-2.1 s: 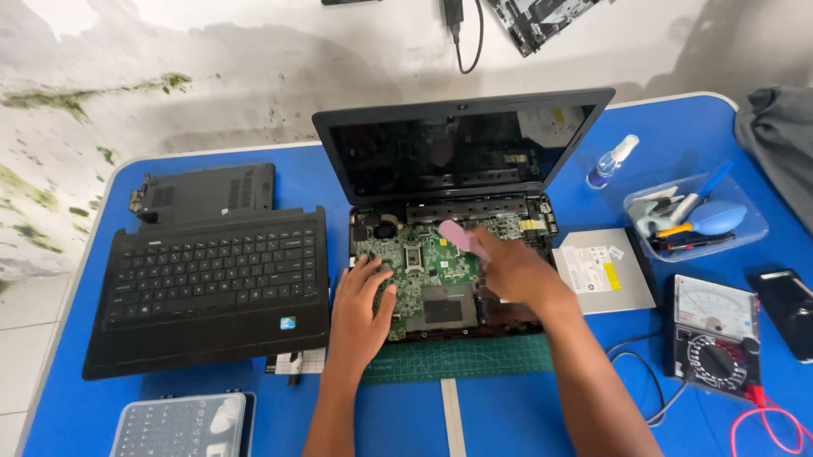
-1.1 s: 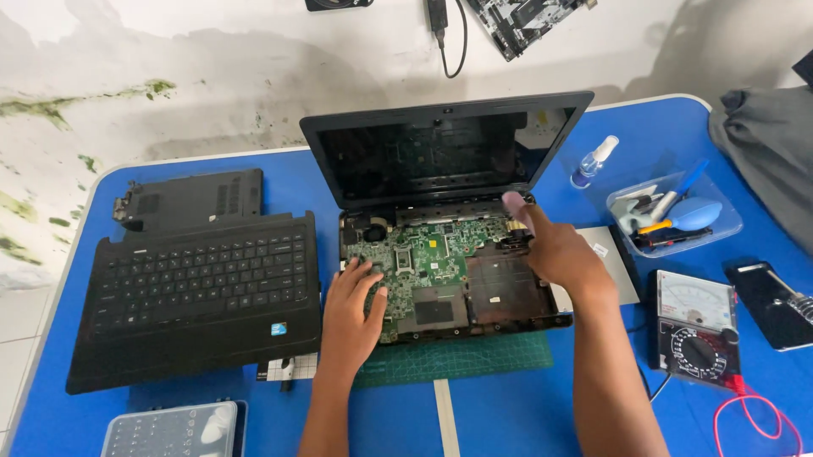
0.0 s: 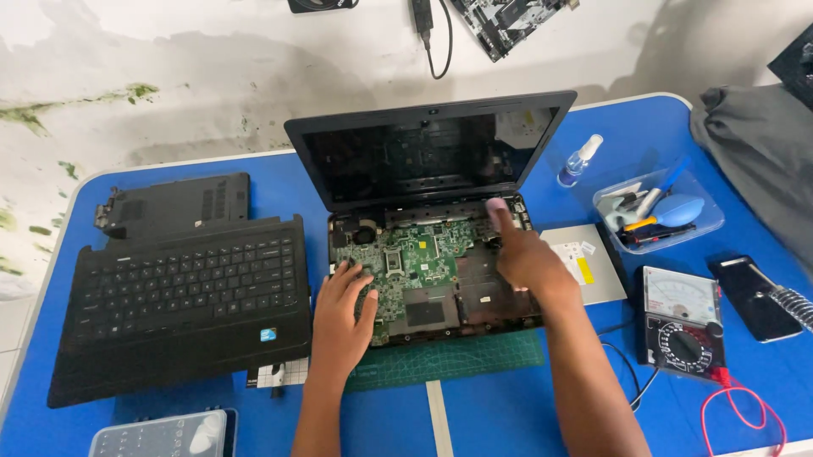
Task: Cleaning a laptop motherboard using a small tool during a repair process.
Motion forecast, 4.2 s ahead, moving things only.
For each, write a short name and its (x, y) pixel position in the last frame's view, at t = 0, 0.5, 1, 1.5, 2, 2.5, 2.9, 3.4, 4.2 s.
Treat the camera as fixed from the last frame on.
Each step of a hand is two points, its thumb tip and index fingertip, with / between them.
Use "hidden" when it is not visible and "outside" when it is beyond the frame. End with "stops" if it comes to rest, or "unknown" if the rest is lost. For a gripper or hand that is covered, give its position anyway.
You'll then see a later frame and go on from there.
pink cleaning brush: (500, 220) (519, 209) (523, 216) (513, 228) (512, 231) (520, 225) (519, 223) (508, 234) (492, 234)
right hand: (509, 258)/(500, 213) (517, 249)/(519, 204) (525, 255)/(518, 213) (518, 269)/(511, 222) (506, 269)/(513, 229) (508, 273)/(524, 223) (508, 270)/(525, 219) (499, 279)/(514, 228) (493, 275)/(500, 224)

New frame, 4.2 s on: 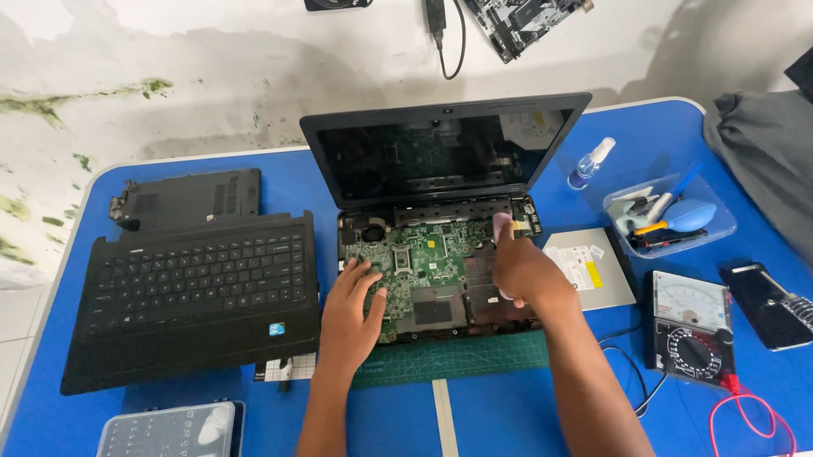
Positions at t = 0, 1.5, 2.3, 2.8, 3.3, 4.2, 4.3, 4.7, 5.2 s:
pink cleaning brush: (502, 235) (484, 237) (462, 242) (468, 246) (465, 240) (467, 240) (472, 230) (466, 234) (458, 232)
right hand: (502, 276)/(510, 225) (483, 270)/(479, 226) (474, 270)/(460, 232) (477, 274)/(460, 243) (475, 271)/(458, 232) (484, 272)/(464, 234) (487, 266)/(468, 226) (480, 267)/(461, 225) (473, 266)/(453, 224)

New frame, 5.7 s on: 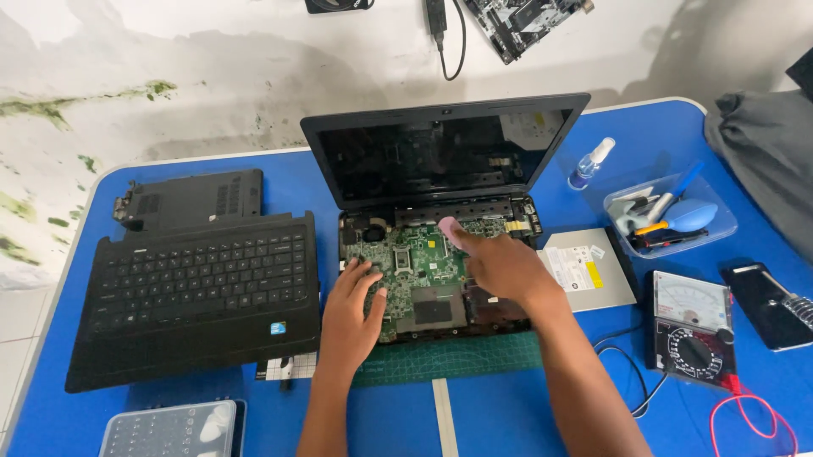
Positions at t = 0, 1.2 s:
pink cleaning brush: (456, 236) (476, 244)
right hand: (475, 260)/(450, 234) (500, 262)/(475, 241)

